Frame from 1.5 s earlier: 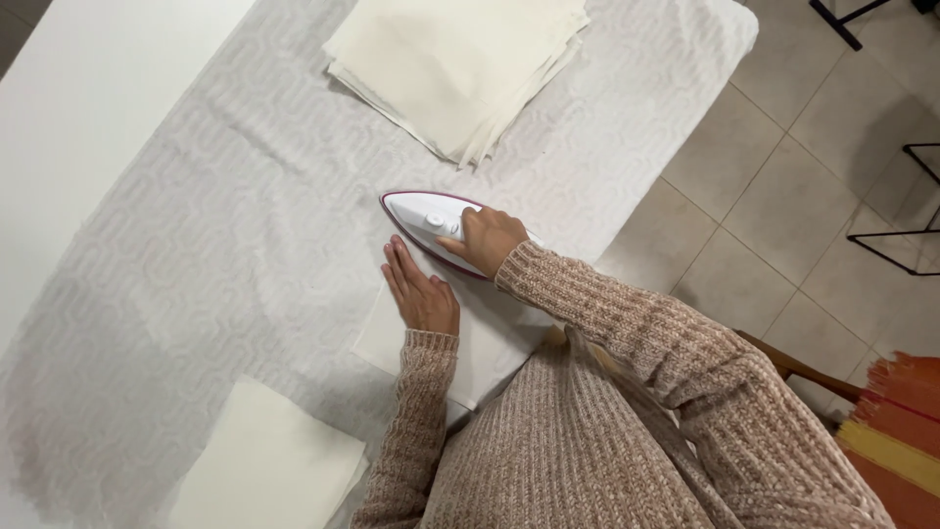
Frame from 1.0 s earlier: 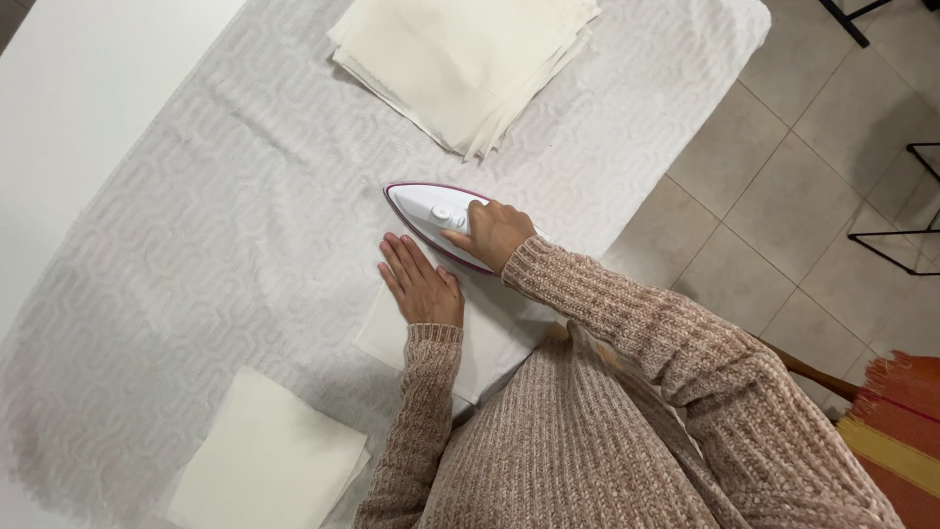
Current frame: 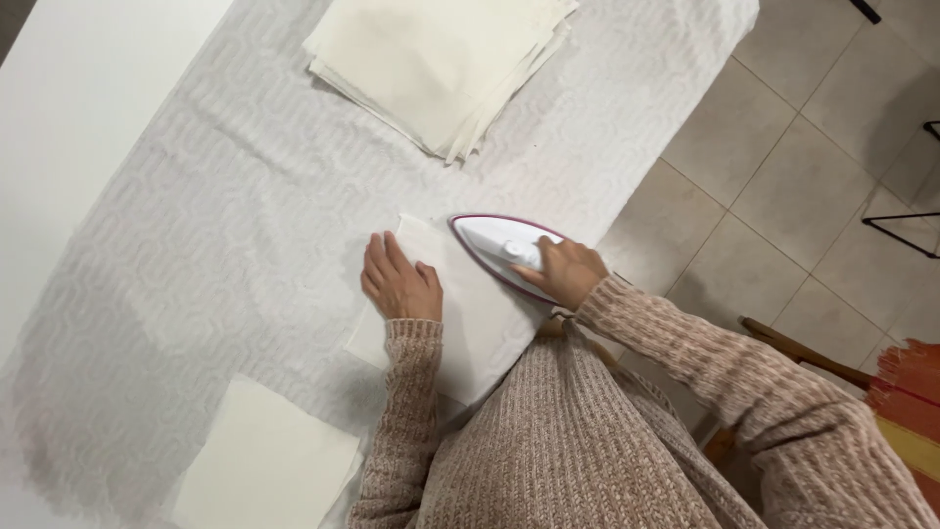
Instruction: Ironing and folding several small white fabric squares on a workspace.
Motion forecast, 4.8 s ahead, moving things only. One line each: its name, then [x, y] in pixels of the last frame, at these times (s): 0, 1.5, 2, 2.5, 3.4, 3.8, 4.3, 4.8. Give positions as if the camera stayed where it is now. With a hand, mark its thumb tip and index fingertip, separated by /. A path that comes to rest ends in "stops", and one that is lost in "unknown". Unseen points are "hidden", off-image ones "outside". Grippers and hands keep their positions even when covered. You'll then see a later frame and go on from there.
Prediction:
white and magenta steam iron: [523, 257] [580, 175] [580, 175] [580, 175] [580, 175] [580, 175] [580, 175] [582, 187]
white fabric square: [446, 312] [473, 73] [413, 37] stops
white fabric square: [267, 461] [267, 461] [267, 461] [207, 483] [289, 393] [317, 319] [401, 283] [381, 325]
left hand: [419, 265]/[386, 232] outside [474, 315]/[477, 305] [351, 410]/[323, 409] [273, 365]/[273, 357] [253, 289]/[255, 279] [337, 341]/[352, 338] [374, 250]/[331, 234]
right hand: [512, 267]/[542, 252] [549, 72]/[551, 62] [418, 292]/[409, 285] [341, 396]/[342, 393] [393, 280]/[384, 273] [507, 250]/[495, 251] [506, 323]/[502, 319] [591, 183]/[611, 158]

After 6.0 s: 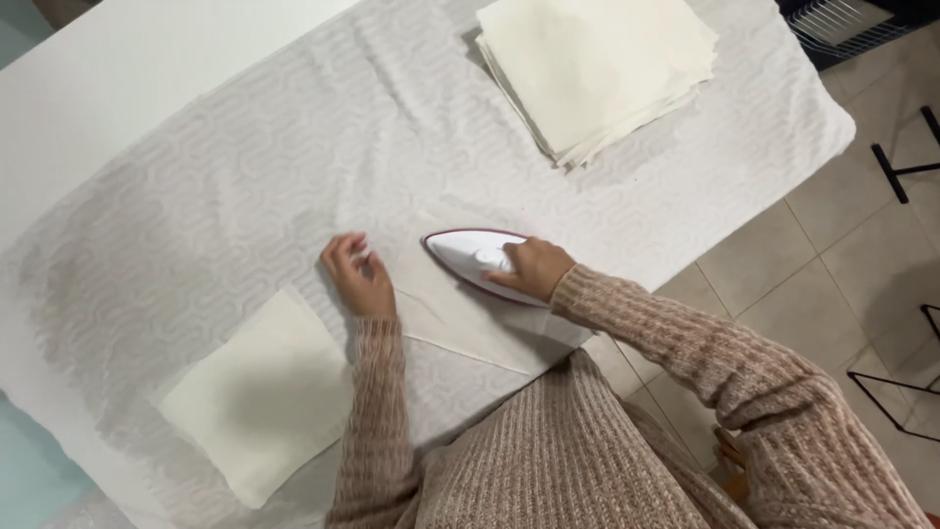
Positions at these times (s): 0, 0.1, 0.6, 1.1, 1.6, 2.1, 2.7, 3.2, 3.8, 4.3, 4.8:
white and magenta steam iron: [496, 264] [478, 244] [430, 298] [425, 259] [423, 289] [427, 256] [442, 210] [505, 221] [512, 322] [544, 277] [631, 232]
left hand: [376, 254]/[362, 235] [363, 284]/[349, 265] [337, 330]/[318, 318] [346, 323]/[324, 309] [411, 348]/[380, 333] [409, 345]/[374, 329] [446, 267]/[412, 241] [445, 269]/[409, 241] [422, 278]/[413, 244] [418, 276]/[406, 244] [414, 303]/[368, 289]
right hand: [486, 275]/[506, 257] [472, 255]/[495, 240] [420, 316]/[441, 285] [417, 266]/[448, 253] [411, 301]/[440, 286] [418, 265]/[448, 251] [433, 209]/[465, 203] [496, 220]/[526, 215] [504, 342]/[516, 317] [534, 283]/[562, 275] [621, 223]/[659, 215]

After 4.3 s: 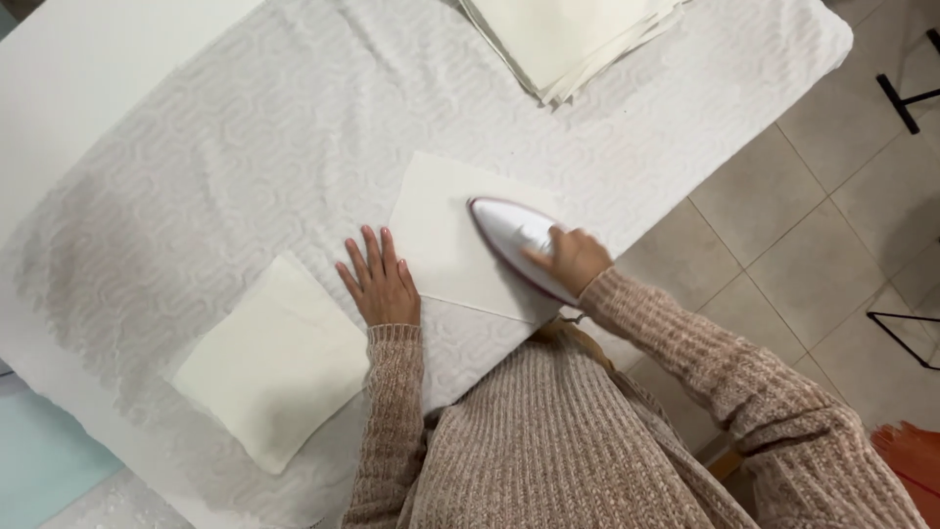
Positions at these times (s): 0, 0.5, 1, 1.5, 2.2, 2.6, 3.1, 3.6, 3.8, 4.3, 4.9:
white and magenta steam iron: [529, 247] [612, 190] [639, 192] stops
white fabric square: [467, 242] [467, 242] [452, 278] [462, 279] [496, 270] [442, 260] [431, 264] stops
left hand: [400, 259]/[384, 227] [400, 287]/[351, 277] [394, 296]/[364, 299] [399, 304]/[384, 288] [400, 262]/[388, 246] [360, 240]/[354, 234] [348, 243]/[338, 241] [342, 247]/[348, 247] [342, 243]/[348, 245] [357, 262]/[359, 238] [372, 254]/[374, 219]
right hand: [521, 254]/[551, 243] [604, 182]/[644, 170] [416, 196]/[396, 177] [436, 207]/[416, 197] [522, 162]/[518, 156] [445, 155]/[439, 147] [449, 153]/[443, 144] [450, 147]/[450, 150] [448, 145]/[448, 150] [363, 218]/[367, 216] [393, 193]/[396, 192]

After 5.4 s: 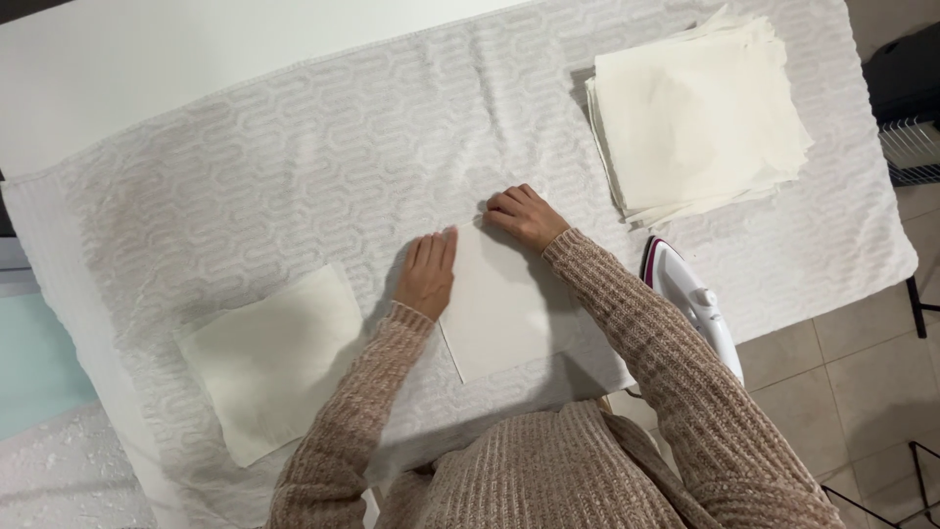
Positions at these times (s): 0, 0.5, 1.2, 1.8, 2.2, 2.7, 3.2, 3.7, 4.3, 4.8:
white and magenta steam iron: [692, 303] [692, 303] [692, 303] [692, 303] [692, 303] [674, 319] [555, 224] [518, 225] [508, 225] [480, 229]
white fabric square: [499, 294] [518, 293] [530, 296] [533, 292] [515, 291] stops
left hand: [448, 254]/[453, 227] [465, 252]/[481, 220] [461, 241]/[500, 210] [472, 238]/[504, 204] [463, 232]/[493, 202] [469, 232]/[501, 204] [467, 235]/[498, 207] [422, 244]/[426, 223] [418, 225]/[419, 225] [422, 228]/[406, 217]
right hand: [486, 213]/[484, 216] [509, 211]/[511, 210] [533, 205]/[533, 205] [542, 205]/[541, 205] [638, 242]/[651, 210] [658, 308]/[677, 323] [536, 211]/[565, 215] [504, 213]/[525, 217] [497, 212]/[514, 217] [469, 218]/[486, 221]

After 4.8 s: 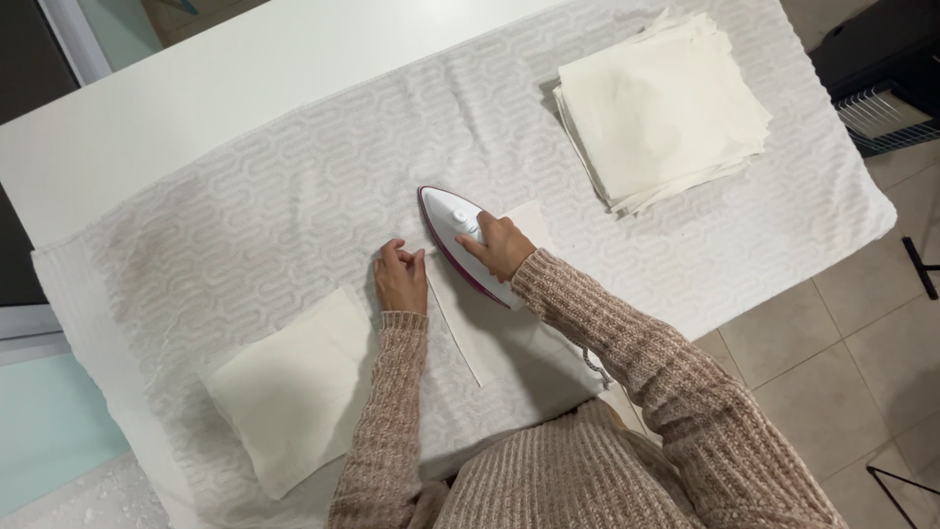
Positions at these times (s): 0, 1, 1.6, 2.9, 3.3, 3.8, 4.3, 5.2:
white and magenta steam iron: [470, 245] [451, 253] [521, 233] [448, 250] [449, 251] [521, 227] [533, 219] [456, 243]
left hand: [420, 254]/[402, 245] [396, 272]/[390, 251] [439, 278]/[422, 249] [424, 287]/[396, 260] [415, 288]/[388, 257] [467, 273]/[429, 244] [458, 271]/[426, 242] [429, 281]/[403, 253]
right hand: [460, 237]/[479, 239] [432, 248]/[457, 243] [505, 223]/[529, 226] [437, 243]/[465, 246] [434, 243]/[464, 247] [506, 220]/[534, 224] [514, 211]/[541, 216] [437, 237]/[465, 238]

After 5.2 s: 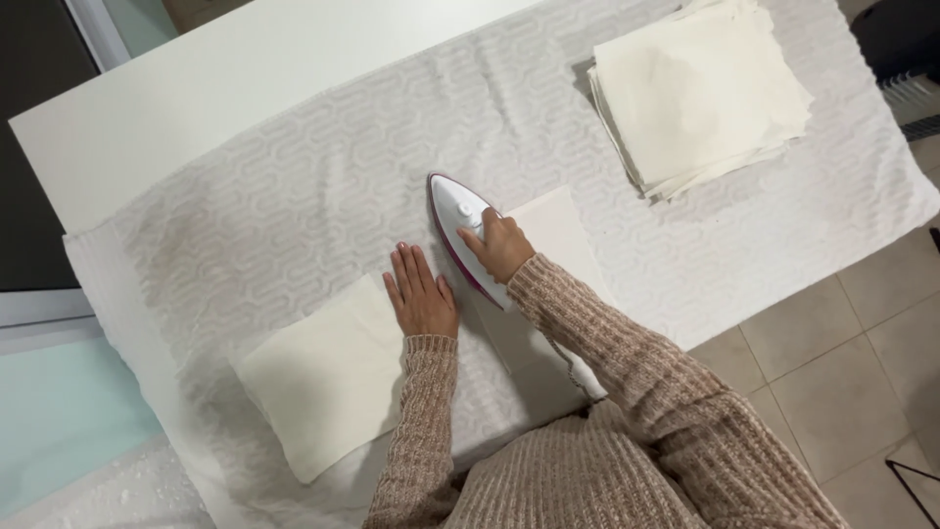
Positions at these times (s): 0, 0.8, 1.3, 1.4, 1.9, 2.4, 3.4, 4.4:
white and magenta steam iron: [472, 238] [569, 214] [586, 219] [601, 243] [704, 288] stops
white fabric square: [529, 276] [529, 276] [529, 276] [529, 276] [529, 276] [532, 317] [528, 314] [523, 316]
left hand: [442, 275]/[416, 246] [473, 265]/[451, 233] [474, 266]/[454, 233] [472, 267]/[453, 234] [514, 392]/[513, 372] [509, 389]/[506, 384] [505, 385]/[494, 388] [525, 407]/[520, 379]
right hand: [451, 231]/[479, 231] [554, 203]/[581, 210] [569, 206]/[596, 218] [586, 237]/[613, 239] [663, 288]/[665, 275] [511, 391]/[514, 387] [507, 384]/[510, 378] [575, 355]/[577, 346]

